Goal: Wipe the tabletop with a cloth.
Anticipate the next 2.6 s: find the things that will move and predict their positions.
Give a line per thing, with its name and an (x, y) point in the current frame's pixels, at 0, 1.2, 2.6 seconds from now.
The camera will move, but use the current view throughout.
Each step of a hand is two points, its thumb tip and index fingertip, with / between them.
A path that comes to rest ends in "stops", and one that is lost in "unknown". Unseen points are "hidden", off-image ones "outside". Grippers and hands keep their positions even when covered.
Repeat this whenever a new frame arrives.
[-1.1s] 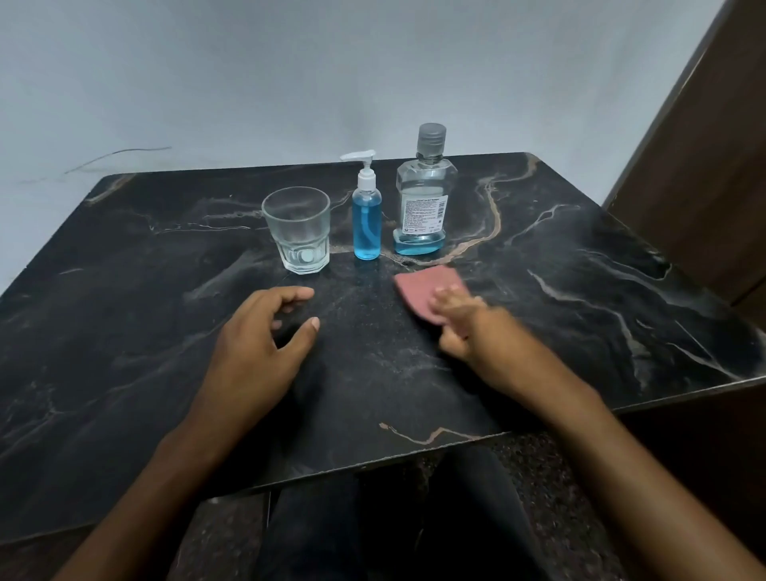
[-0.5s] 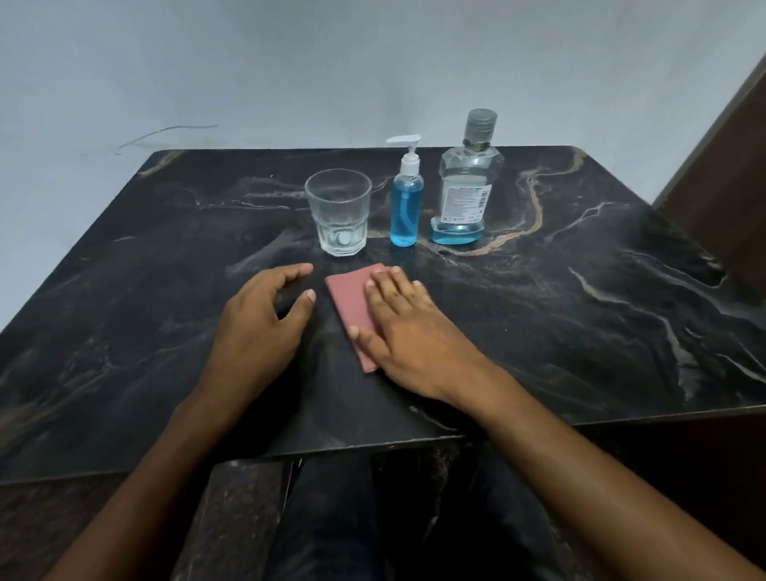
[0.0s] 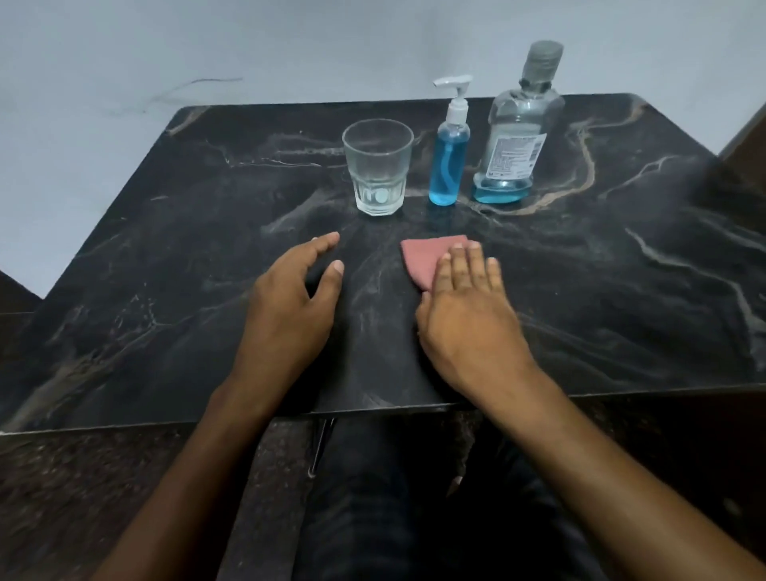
pink folded cloth: (439, 266) (436, 276) (288, 162)
left hand: (333, 262)/(334, 231) (407, 274)/(404, 237) (254, 199)/(246, 183)
right hand: (426, 290)/(450, 247) (446, 310)/(437, 258) (327, 181)/(312, 180)

